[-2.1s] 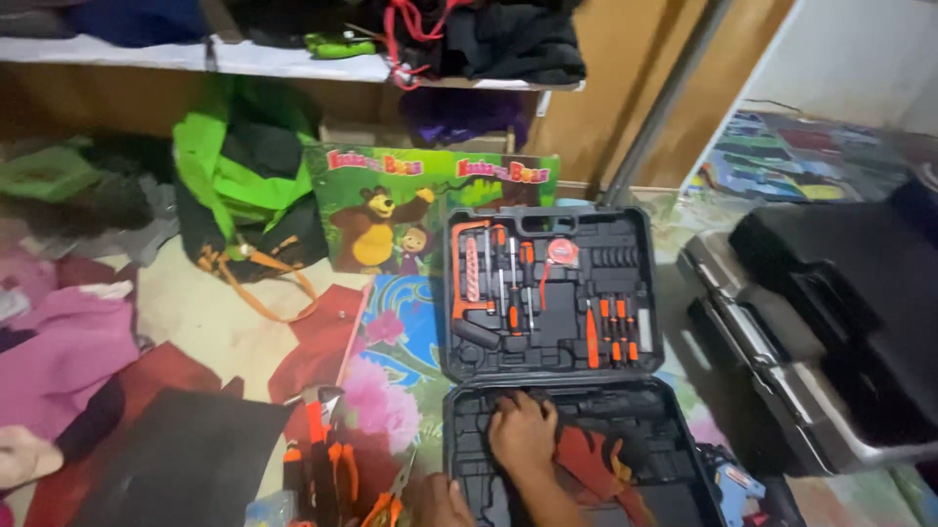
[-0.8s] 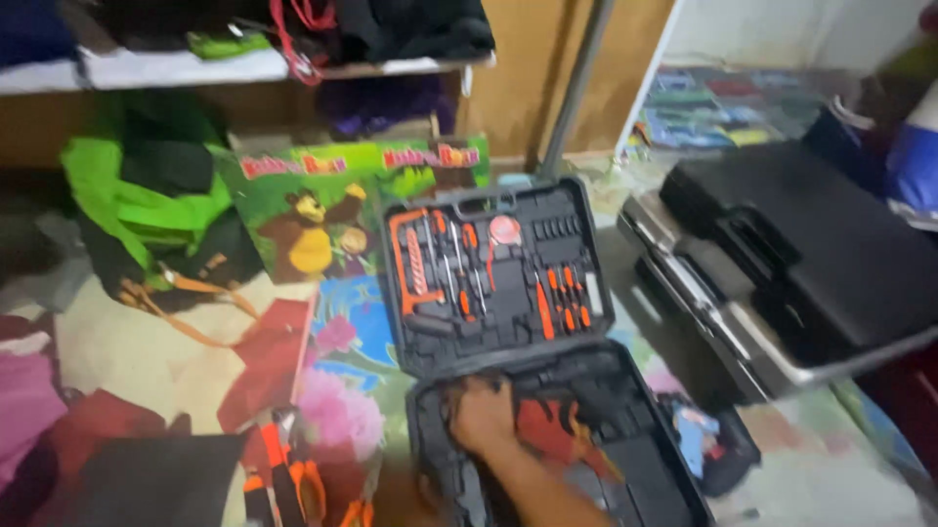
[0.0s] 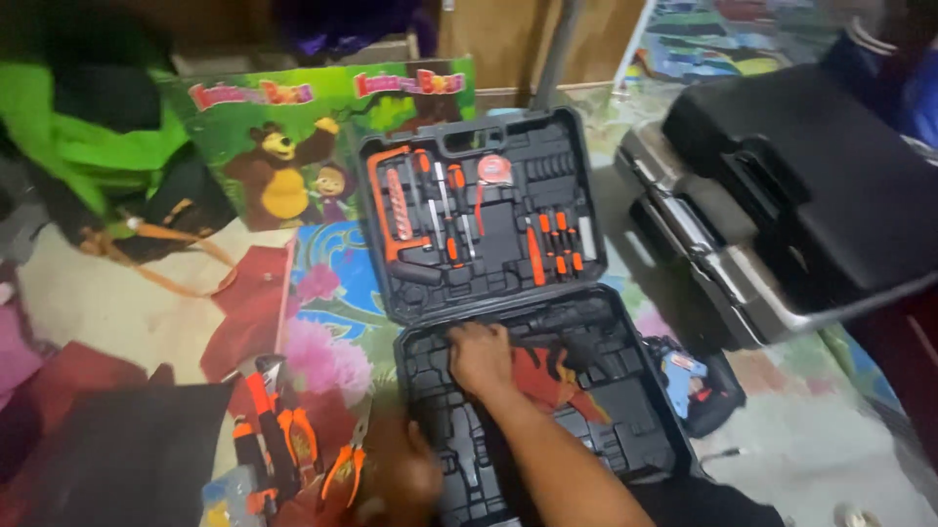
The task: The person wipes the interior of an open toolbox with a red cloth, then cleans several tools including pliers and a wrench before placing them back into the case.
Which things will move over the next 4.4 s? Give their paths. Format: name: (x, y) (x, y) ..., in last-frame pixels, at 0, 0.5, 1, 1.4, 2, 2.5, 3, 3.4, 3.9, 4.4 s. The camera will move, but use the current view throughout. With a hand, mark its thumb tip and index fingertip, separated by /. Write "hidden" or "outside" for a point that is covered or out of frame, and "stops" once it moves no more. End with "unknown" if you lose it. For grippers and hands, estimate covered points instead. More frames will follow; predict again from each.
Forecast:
red cloth: (542, 376) (529, 379) (542, 373) (567, 395) (561, 416) (603, 410) (604, 385) (557, 418) (559, 431) (532, 351)
left hand: (412, 425)/(392, 410) (418, 423)/(408, 410) (420, 424)/(398, 401) (424, 424)/(411, 410) (446, 435)/(410, 410) stops
right hand: (455, 346)/(450, 341) (423, 358)/(425, 362) (438, 375)/(427, 348) (481, 385)/(476, 359) (502, 425)/(508, 417) (548, 398)/(551, 390) (623, 342)/(630, 335) (482, 429)/(481, 417) (492, 410)/(491, 397) (537, 380)/(538, 370)

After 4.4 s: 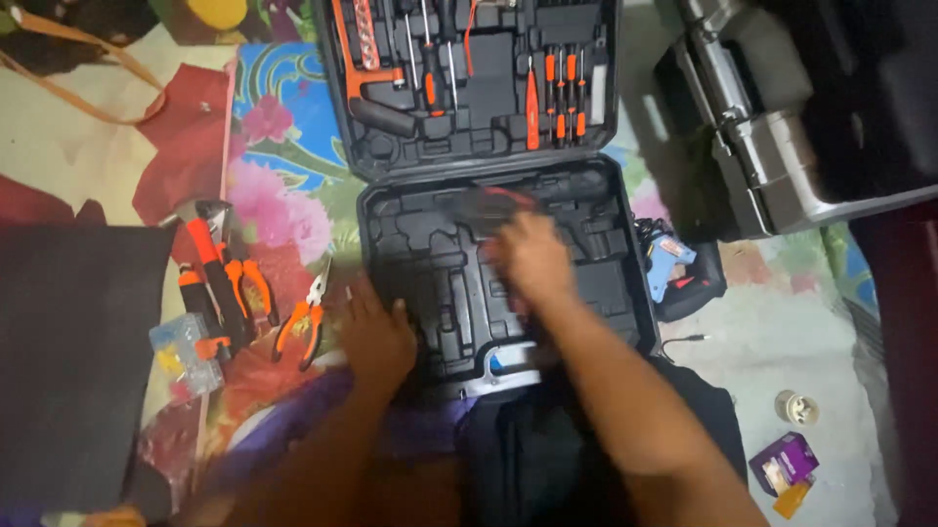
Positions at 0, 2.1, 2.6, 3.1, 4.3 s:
red cloth: (498, 217) (544, 264) (498, 309) (402, 231) (595, 278)
right hand: (501, 248)/(503, 238) (562, 283)/(556, 266) (517, 309)/(517, 290) (442, 257)/(437, 257) (606, 227)/(603, 218)

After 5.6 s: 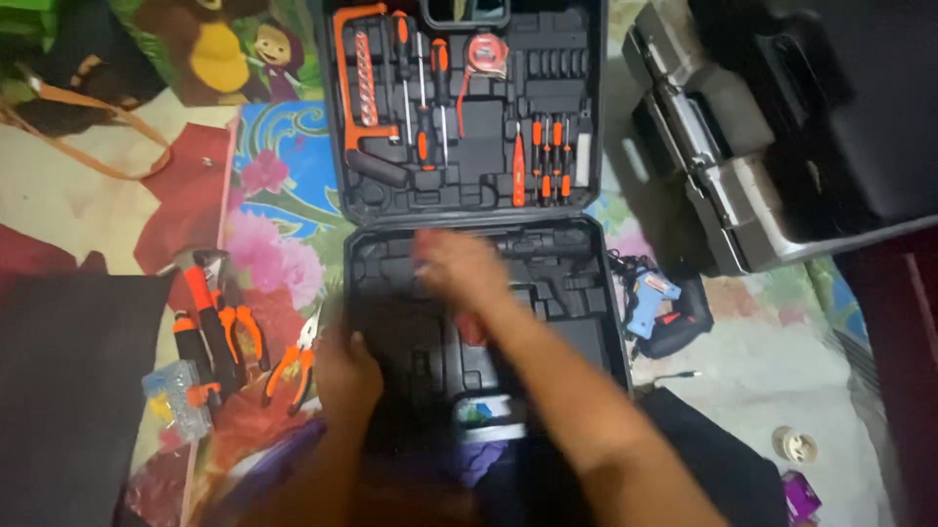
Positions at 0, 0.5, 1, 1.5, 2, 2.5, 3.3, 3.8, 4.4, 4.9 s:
red cloth: (457, 293) (566, 326) (456, 310) (451, 303) (473, 362) (375, 328) (513, 389) (494, 369) (486, 357) (483, 381)
orange-handled needle-nose pliers: (299, 357) (299, 357) (299, 357) (299, 357) (299, 357) (299, 357) (301, 326) (459, 348) (391, 311) (457, 335)
left hand: (359, 331)/(347, 312) (358, 329)/(350, 323) (355, 330)/(349, 327) (342, 319)/(348, 320) (333, 325)/(344, 328) (326, 324)/(345, 325) (310, 324)/(301, 318) (467, 338)/(471, 331) (377, 292)/(394, 296) (444, 318)/(461, 317)
right hand: (426, 272)/(427, 254) (561, 329)/(570, 313) (436, 354)/(449, 321) (430, 303)/(433, 267) (398, 398)/(399, 387) (379, 356)/(375, 342) (526, 337)/(521, 317) (488, 336)/(501, 297) (479, 367)/(487, 331) (461, 393)/(463, 349)

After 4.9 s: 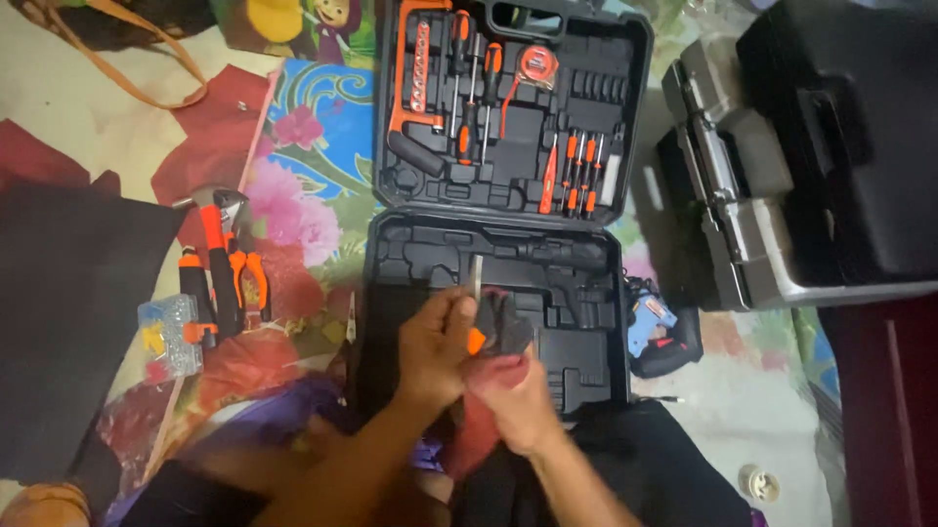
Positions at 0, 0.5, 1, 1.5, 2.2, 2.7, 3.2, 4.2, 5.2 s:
red cloth: (492, 366) (496, 379) (481, 379) (490, 356) (488, 350) (478, 378) (513, 317) (608, 312) (538, 312)
orange-handled needle-nose pliers: (472, 319) (483, 321) (409, 305) (444, 290) (462, 295) (457, 300) (493, 357) (512, 376) (521, 344)
left hand: (466, 299)/(477, 303) (478, 302)/(487, 318) (382, 262)/(422, 274) (450, 287)/(459, 299) (448, 295)/(468, 306) (444, 289)/(457, 318) (508, 378)/(516, 366) (522, 391)/(503, 397) (521, 376)/(510, 305)
right hand: (471, 374)/(476, 334) (503, 339)/(509, 304) (494, 376)/(491, 362) (510, 334)/(515, 300) (497, 353)/(511, 301) (470, 373)/(478, 337) (493, 343)/(536, 288) (647, 290)/(634, 282) (521, 324)/(543, 319)

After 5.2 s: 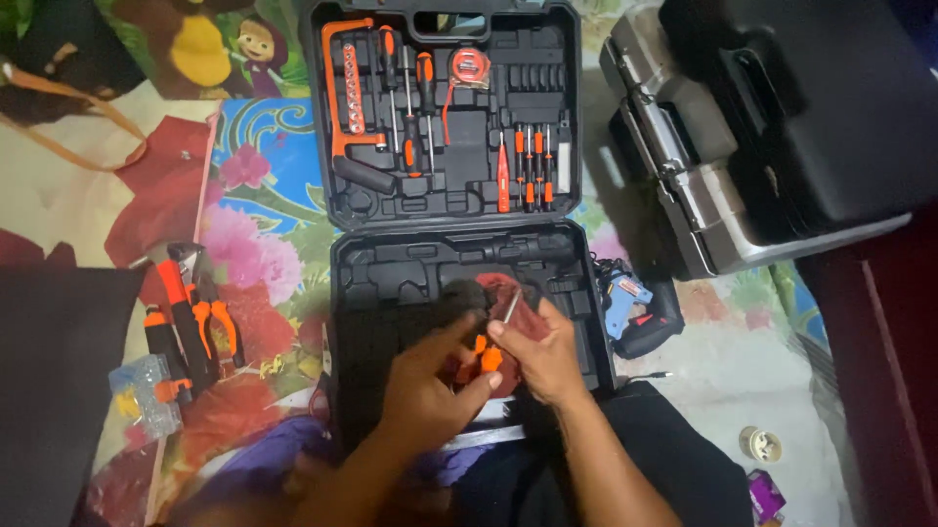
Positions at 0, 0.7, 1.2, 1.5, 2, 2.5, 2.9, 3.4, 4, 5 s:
red cloth: (507, 315) (550, 305) (509, 301) (565, 304) (519, 305) (493, 295) (547, 311) (493, 318) (535, 317) (527, 343)
orange-handled needle-nose pliers: (488, 351) (466, 346) (484, 385) (495, 377) (492, 374) (467, 364) (493, 377) (462, 370) (462, 366) (363, 350)
left hand: (494, 383)/(473, 313) (476, 359)/(457, 356) (491, 394)/(490, 361) (503, 389)/(490, 388) (497, 390)/(488, 376) (461, 376)/(462, 350) (479, 394)/(483, 373) (488, 399)/(495, 349) (459, 400)/(479, 382) (366, 353)/(368, 375)
right hand: (492, 329)/(514, 321) (561, 291)/(582, 262) (478, 323)/(481, 298) (601, 278)/(613, 255) (516, 297)/(522, 277) (490, 330)/(504, 288) (559, 281)/(569, 267) (488, 329)/(493, 281) (566, 295)/(569, 263) (377, 389)/(381, 346)

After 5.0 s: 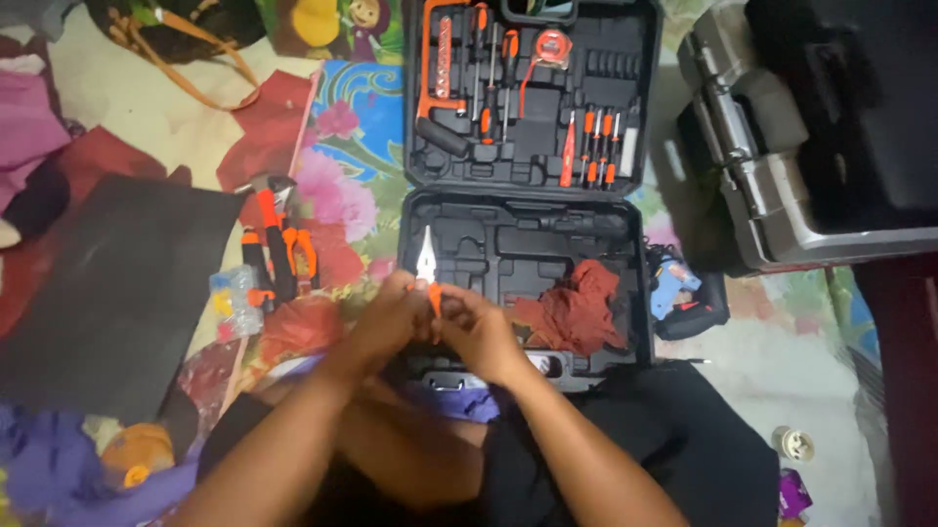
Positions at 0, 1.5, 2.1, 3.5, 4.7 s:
orange-handled needle-nose pliers: (428, 287) (415, 314) (416, 312) (440, 291) (440, 291)
orange-handled combination pliers: (299, 247) (299, 247) (299, 247) (499, 286) (552, 325)
left hand: (433, 286)/(431, 308) (429, 313)/(392, 304) (434, 310)/(400, 300) (488, 308)/(511, 304) (543, 354)/(542, 349)
right hand: (431, 330)/(438, 293) (427, 339)/(427, 331) (436, 363)/(431, 327) (606, 306)/(616, 272) (589, 275)/(586, 267)

